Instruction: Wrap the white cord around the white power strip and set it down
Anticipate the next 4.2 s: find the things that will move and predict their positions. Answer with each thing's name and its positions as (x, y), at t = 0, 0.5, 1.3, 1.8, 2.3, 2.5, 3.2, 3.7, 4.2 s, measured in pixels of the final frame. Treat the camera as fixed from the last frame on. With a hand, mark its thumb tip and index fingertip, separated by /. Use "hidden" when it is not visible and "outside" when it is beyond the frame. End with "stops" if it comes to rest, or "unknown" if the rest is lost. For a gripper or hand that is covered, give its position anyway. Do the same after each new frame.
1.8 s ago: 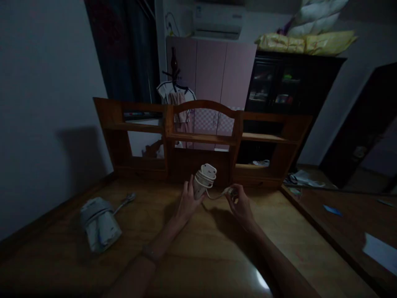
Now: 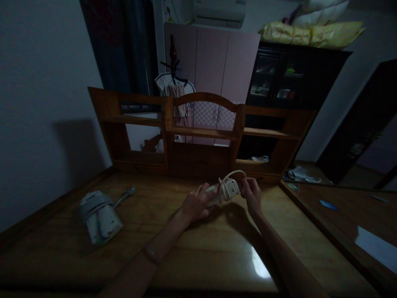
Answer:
white power strip with cord: (218, 194) (204, 178) (212, 188) (216, 190) (216, 190) (212, 185) (201, 179) (208, 180) (222, 196)
left hand: (214, 205)/(219, 187) (206, 190)/(199, 172) (211, 200)/(212, 180) (210, 203)/(215, 182) (212, 203)/(215, 182) (211, 197)/(209, 177) (205, 188)/(193, 172) (210, 192)/(200, 172) (218, 210)/(219, 186)
right hand: (246, 181)/(243, 182) (248, 182)/(249, 181) (259, 187)/(267, 181) (230, 194)/(225, 187) (242, 186)/(238, 183) (244, 184)/(240, 181) (239, 191)/(237, 190) (235, 192)/(228, 184) (233, 195)/(227, 189)

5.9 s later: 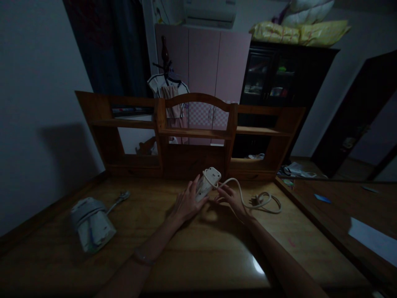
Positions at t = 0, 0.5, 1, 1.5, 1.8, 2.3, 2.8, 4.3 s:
white power strip with cord: (206, 184) (207, 185) (211, 190) (213, 192) (210, 189) stops
left hand: (207, 197)/(199, 176) (209, 198)/(200, 177) (211, 204)/(207, 179) (212, 207)/(212, 184) (210, 202)/(206, 179) (210, 201)/(200, 177) stops
right hand: (219, 191)/(216, 184) (226, 186)/(219, 182) (235, 181)/(225, 183) (242, 179)/(227, 178) (242, 179)/(228, 179) (240, 180)/(226, 181) (239, 180)/(226, 182) (228, 186)/(224, 191)

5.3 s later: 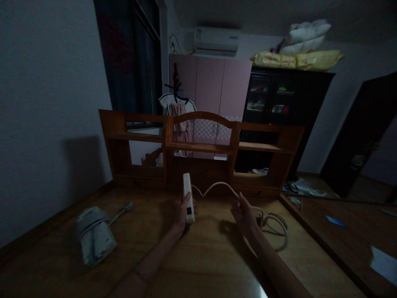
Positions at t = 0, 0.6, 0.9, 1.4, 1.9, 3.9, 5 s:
white power strip with cord: (188, 199) (185, 198) (186, 198) (187, 198) (191, 189) (191, 198) (190, 201)
left hand: (190, 194)/(194, 198) (187, 193)/(192, 199) (190, 194)/(193, 199) (194, 198)/(191, 197) (199, 199)/(187, 186) unknown
right hand: (241, 196)/(240, 203) (237, 198)/(237, 206) (236, 198)/(237, 206) (236, 199)/(234, 203) (236, 197)/(239, 186) (225, 207)/(226, 212) (229, 206)/(229, 210)

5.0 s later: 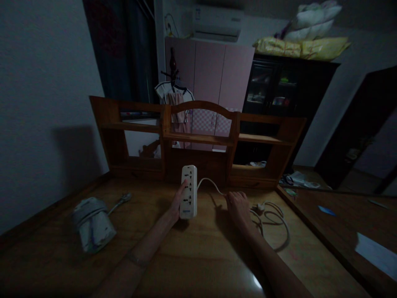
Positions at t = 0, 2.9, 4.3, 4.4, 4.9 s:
white power strip with cord: (189, 192) (200, 212) (189, 194) (190, 193) (184, 186)
left hand: (188, 184)/(195, 189) (201, 196)/(207, 203) unknown
right hand: (227, 196)/(228, 200) (222, 199)/(224, 201) (222, 198)/(221, 196) (222, 198)/(220, 195) (221, 200)/(215, 197)

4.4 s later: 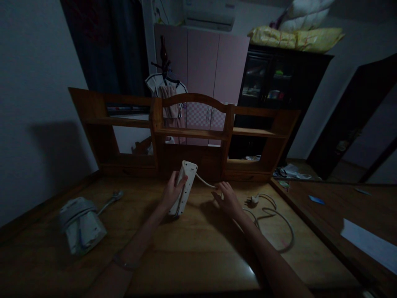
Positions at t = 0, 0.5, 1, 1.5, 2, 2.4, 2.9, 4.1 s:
white power strip with cord: (183, 189) (177, 182) (192, 189) (196, 196) (208, 204) (216, 208) (196, 184) (198, 193)
left hand: (186, 177)/(183, 174) (182, 176)/(175, 171) (199, 192)/(196, 180) (203, 201)/(203, 189) (213, 211)/(212, 196) (215, 220)/(217, 204) (200, 189)/(191, 179) (197, 199)/(207, 185)
right hand: (216, 192)/(215, 189) (215, 195)/(209, 192) (215, 196)/(212, 189) (220, 194)/(217, 186) (225, 185)/(224, 184) (219, 194)/(219, 200) (212, 195)/(213, 193) (209, 202)/(213, 199)

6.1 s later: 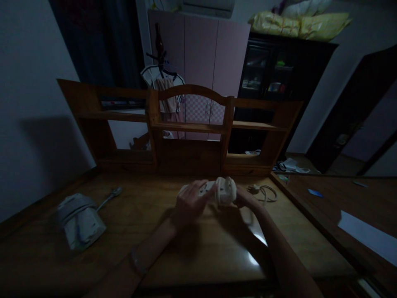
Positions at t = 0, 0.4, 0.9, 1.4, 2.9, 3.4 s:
white power strip with cord: (209, 192) (178, 172) (174, 176) (202, 195) (196, 185) (194, 186)
left hand: (208, 199)/(217, 188) (182, 177)/(177, 161) (176, 181)/(177, 164) (197, 195)/(210, 187) (192, 193)/(202, 174) (187, 194)/(198, 174)
right hand: (227, 183)/(227, 197) (214, 189)/(218, 191) (208, 201)/(205, 197) (224, 185)/(222, 178) unknown

